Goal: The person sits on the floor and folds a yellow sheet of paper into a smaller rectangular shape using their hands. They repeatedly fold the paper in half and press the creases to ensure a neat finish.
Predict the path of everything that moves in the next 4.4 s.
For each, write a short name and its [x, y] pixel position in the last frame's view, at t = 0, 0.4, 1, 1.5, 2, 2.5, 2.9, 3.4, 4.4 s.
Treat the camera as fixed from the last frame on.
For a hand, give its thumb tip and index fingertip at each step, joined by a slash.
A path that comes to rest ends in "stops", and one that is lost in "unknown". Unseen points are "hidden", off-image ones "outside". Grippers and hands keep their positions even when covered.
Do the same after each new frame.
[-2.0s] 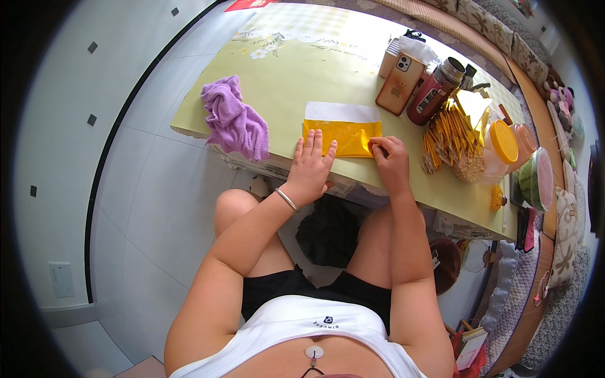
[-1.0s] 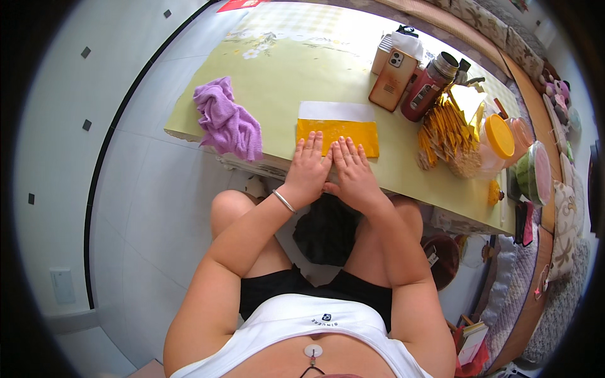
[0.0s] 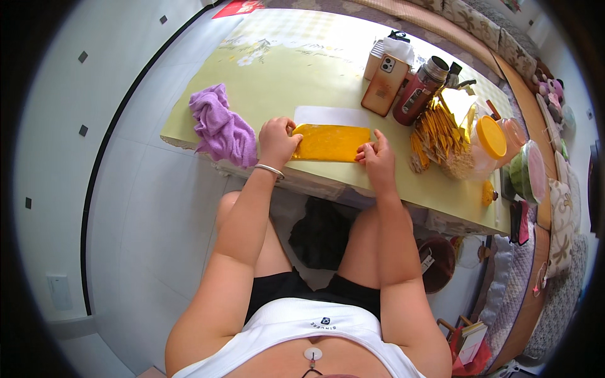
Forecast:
left hand: [298, 138]/[292, 125] [297, 137]/[300, 125] [301, 139]/[298, 125] [296, 133]/[296, 128] [291, 133]/[293, 131] [292, 141]/[294, 145] [296, 142]/[297, 147] [296, 149]/[297, 149] [306, 160]/[299, 163]
right hand: [365, 144]/[373, 129] [362, 145]/[372, 129] [362, 144]/[370, 129] [361, 145]/[370, 130] [363, 145]/[368, 130] [366, 138]/[362, 142] [364, 143]/[361, 144] [367, 145]/[363, 149] [367, 148]/[369, 157]

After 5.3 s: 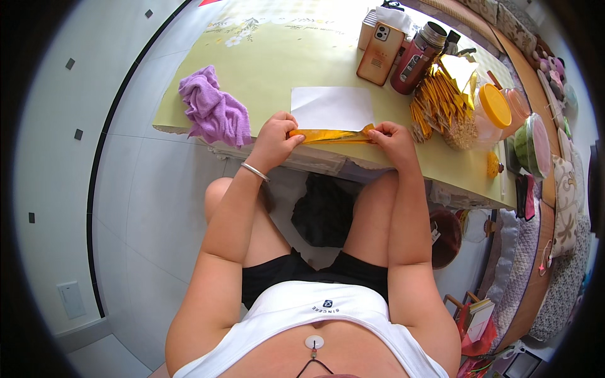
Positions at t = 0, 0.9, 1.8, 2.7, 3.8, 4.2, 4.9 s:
gold foil paper sheet with white back: [331, 116] [332, 116] [331, 115] [331, 114] [327, 126] [324, 143] [321, 126]
left hand: [302, 138]/[295, 137] [302, 132]/[293, 134] [306, 133]/[320, 121] [313, 168]/[317, 122] [301, 140]/[310, 134] [288, 125]/[298, 115] [298, 150]/[299, 145]
right hand: [369, 132]/[371, 136] [371, 130]/[375, 132] [369, 132]/[375, 129] [344, 164]/[364, 124] [356, 148]/[353, 126] [358, 145]/[353, 142] [345, 149]/[347, 146]

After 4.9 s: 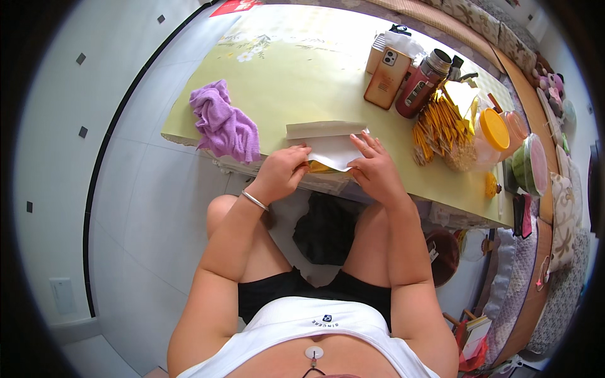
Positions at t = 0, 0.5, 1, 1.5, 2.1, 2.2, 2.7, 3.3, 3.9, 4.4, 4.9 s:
gold foil paper sheet with white back: [328, 146] [324, 142] [321, 137] [322, 139] [324, 137] [324, 137] [322, 138] [324, 138] [323, 141] [326, 134] [323, 135]
left hand: [305, 169]/[306, 165] [298, 161]/[297, 155] [294, 145]/[288, 147] [295, 143]/[289, 147] [294, 135]/[284, 139] [295, 132]/[284, 134] [336, 180]/[323, 142] [335, 186]/[334, 147] [306, 182]/[293, 136] [330, 169]/[329, 155] [328, 161]/[323, 159]
right hand: [351, 170]/[352, 167] [354, 163]/[355, 159] [353, 137]/[359, 141] [352, 134]/[356, 138] [356, 139]/[360, 142] [357, 138]/[361, 140] [357, 139]/[360, 140] [357, 139]/[365, 126] [346, 170]/[354, 145] [345, 174]/[347, 158] [346, 159]/[351, 157]

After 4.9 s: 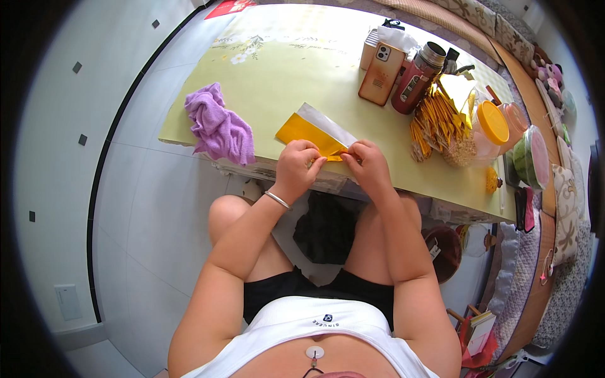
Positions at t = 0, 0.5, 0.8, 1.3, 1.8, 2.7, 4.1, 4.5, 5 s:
gold foil paper sheet with white back: [319, 134] [321, 132] [320, 131] [321, 132] [323, 145] [327, 146] [331, 139] [331, 139] [335, 144]
left hand: [325, 160]/[319, 159] [325, 153]/[316, 156] [323, 152]/[316, 156] [324, 153]/[316, 156] [301, 169]/[307, 141] [316, 167]/[317, 159] [310, 150]/[303, 150] [297, 150]/[296, 144] [316, 153]/[311, 141]
right hand: [342, 158]/[347, 156] [339, 146]/[348, 145] [326, 170]/[333, 142] [326, 190]/[331, 148] [336, 192]/[322, 160] [339, 162]/[335, 147] [332, 158]/[329, 143] [332, 157]/[327, 143] [352, 142]/[352, 129]

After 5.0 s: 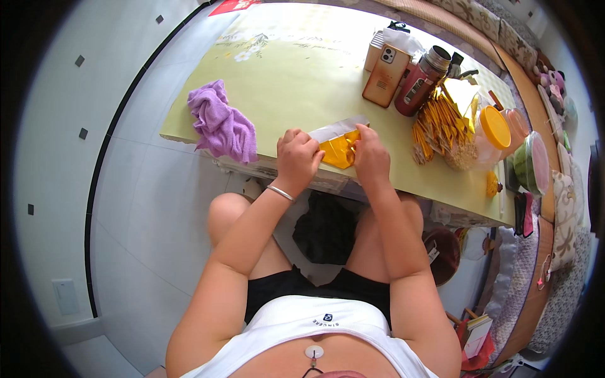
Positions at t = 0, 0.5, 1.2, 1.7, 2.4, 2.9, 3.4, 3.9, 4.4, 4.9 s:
gold foil paper sheet with white back: [337, 145] [344, 150] [341, 151] [327, 151] [325, 129] [325, 136] [310, 129] [445, 73] [446, 83] [449, 84]
left hand: [319, 153]/[314, 141] [327, 151]/[327, 141] [316, 172]/[316, 154] [298, 151]/[298, 149] [288, 139]/[291, 138] [291, 142]/[293, 139] [281, 140]/[279, 139] [431, 93]/[430, 97] [440, 93]/[432, 107] [314, 133]/[307, 112]
right hand: [355, 143]/[354, 130] [358, 141]/[361, 127] [367, 142]/[364, 128] [355, 160]/[353, 146] [361, 136]/[360, 133] [358, 142]/[355, 141] [357, 133]/[351, 132] [355, 133]/[349, 134] [352, 137]/[348, 138] [351, 130]/[344, 128]

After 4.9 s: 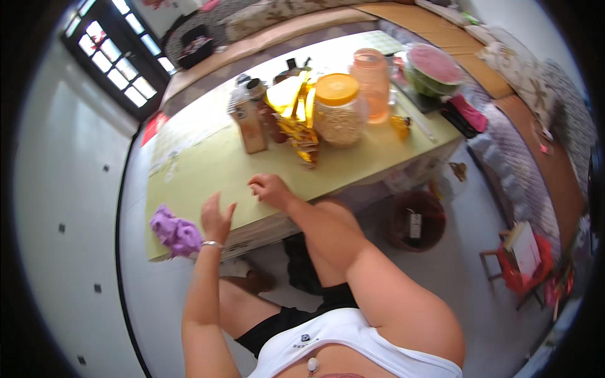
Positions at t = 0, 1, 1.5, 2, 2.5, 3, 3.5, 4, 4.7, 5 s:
gold foil paper sheet with white back: [286, 93] [286, 93] [302, 99] [308, 103] [300, 104] [290, 110] stops
left hand: [233, 203]/[220, 192] [239, 211]/[224, 199] [241, 210]/[225, 198] [242, 209]/[225, 197] [241, 210]/[225, 197] [241, 209]/[225, 197] [243, 211]/[228, 200] [266, 208]/[251, 192] [251, 235]/[244, 210] [243, 236]/[242, 211]
right hand: [252, 184]/[249, 185] [281, 104]/[275, 91] [300, 101]/[307, 97] [301, 118]/[305, 111] [301, 106]/[305, 101] [300, 103]/[294, 97] [380, 244]/[381, 233] [373, 264]/[386, 249] [390, 279]/[392, 278] [394, 280]/[397, 275]

